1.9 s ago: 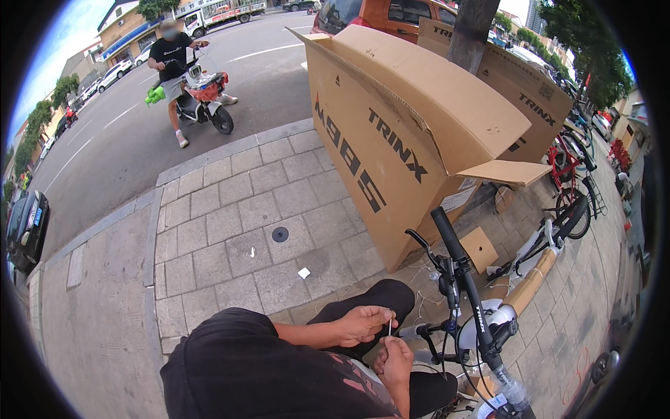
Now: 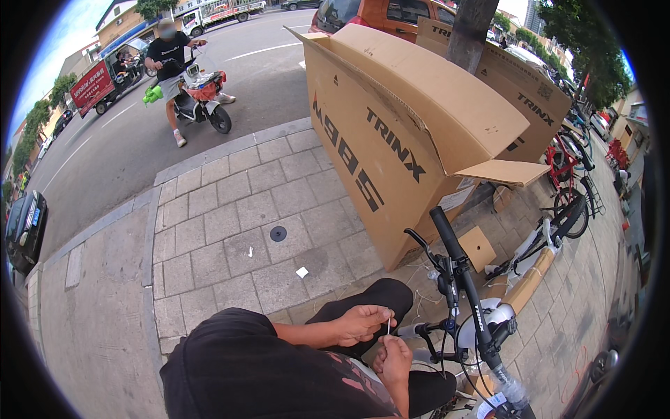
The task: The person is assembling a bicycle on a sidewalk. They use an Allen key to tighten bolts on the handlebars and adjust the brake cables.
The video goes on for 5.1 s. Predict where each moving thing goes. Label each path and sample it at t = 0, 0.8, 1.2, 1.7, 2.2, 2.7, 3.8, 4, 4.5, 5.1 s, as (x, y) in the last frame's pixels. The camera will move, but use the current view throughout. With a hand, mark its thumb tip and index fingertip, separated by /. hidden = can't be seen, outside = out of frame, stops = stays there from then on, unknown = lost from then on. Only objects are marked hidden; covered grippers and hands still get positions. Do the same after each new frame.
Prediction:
silver Allen key: hidden hidden (386, 329) (382, 328) (381, 329) (380, 329) (381, 329) (383, 331) (386, 337) (387, 348)
small black bolt: hidden hidden hidden (384, 314) hidden hidden (384, 314) (386, 316) (391, 323) (401, 324)

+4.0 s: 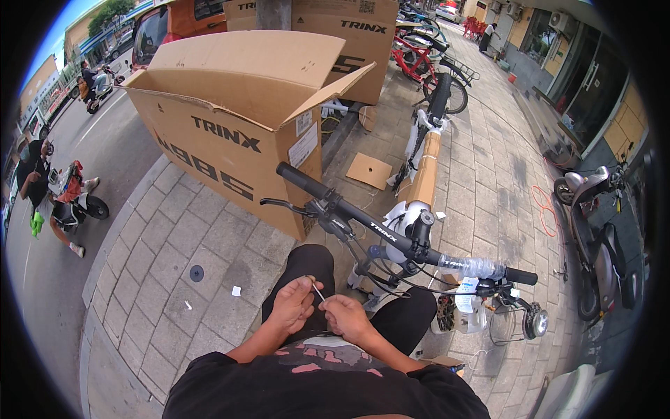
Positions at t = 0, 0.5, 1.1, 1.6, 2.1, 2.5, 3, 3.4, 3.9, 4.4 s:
silver Allen key: (320, 295) (327, 299) (332, 308) (396, 313) (405, 296) (408, 296) stops
small black bolt: (312, 282) (320, 285) (325, 282) (411, 280) (417, 262) (420, 261) (418, 261) (417, 261) (421, 257) (423, 257)
left hand: (305, 280)/(312, 282) (315, 284)/(323, 286) (322, 274)/(330, 282) (412, 272)/(413, 279) (417, 254)/(419, 270) (418, 256)/(419, 274) (416, 253)/(418, 269) (415, 252)/(417, 270) (418, 252)/(419, 268) (416, 259)/(421, 271)
right hand: (325, 303)/(321, 308) (330, 307)/(323, 306) (338, 324)/(327, 322) (391, 327)/(373, 325) (406, 310)/(387, 308) (410, 309)/(390, 309) (409, 308)/(390, 309) (410, 303)/(392, 307) (413, 301)/(393, 304) (414, 297)/(392, 300)

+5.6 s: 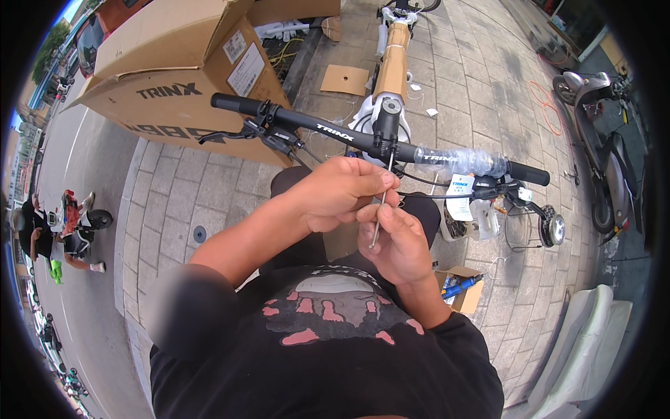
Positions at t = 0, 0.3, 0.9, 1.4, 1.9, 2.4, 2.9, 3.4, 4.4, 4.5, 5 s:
silver Allen key: (382, 203) (384, 203) (397, 199) (398, 198) (394, 197) (398, 193) (406, 190) (417, 194) (392, 203) (382, 207) (361, 210)
small black bolt: (394, 153) (393, 152) (392, 157) hidden hidden hidden hidden hidden (377, 155) (377, 155) hidden
left hand: (389, 175)/(392, 186) (398, 179)/(392, 191) (405, 178)/(407, 189) (408, 168)/(401, 183) (407, 175)/(403, 190) (411, 174)/(402, 191) (411, 168)/(404, 182) (418, 163)/(415, 176) (206, 214)/(206, 190) (157, 342)/(138, 331) outside
right hand: (388, 208)/(361, 216) (381, 213)/(369, 223) (406, 201)/(384, 211) (390, 203)/(393, 220) (395, 201)/(389, 215) (401, 197)/(400, 209) (406, 195)/(396, 207) (420, 192)/(406, 208) (392, 211)/(387, 233) (380, 213)/(371, 233) (355, 219)/(347, 238)

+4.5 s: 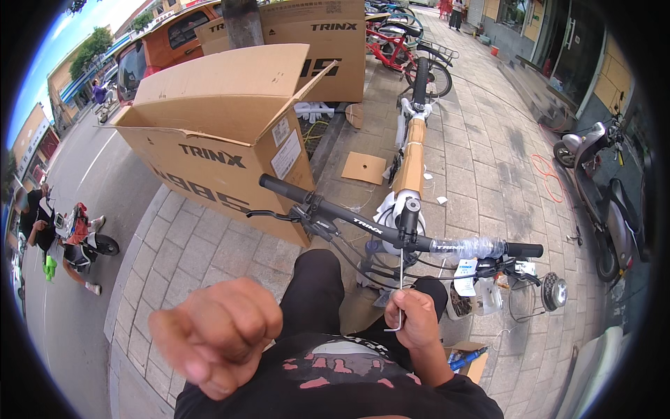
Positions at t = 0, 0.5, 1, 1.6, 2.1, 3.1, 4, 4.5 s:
silver Allen key: (401, 288) (382, 291) (367, 297) (359, 297) (334, 290) (312, 269) (358, 313) (398, 306)
left hand: (247, 377)/(229, 368) outside outside outside outside (218, 255)/(251, 231) (311, 264)/(320, 275) (385, 277)/(396, 274)
right hand: (399, 293)/(391, 310) (377, 299)/(369, 314) (363, 305)/(357, 320) (356, 306)/(353, 320) (336, 295)/(342, 310) (292, 284)/(290, 273) (360, 298)/(360, 286) (393, 291)/(398, 280)

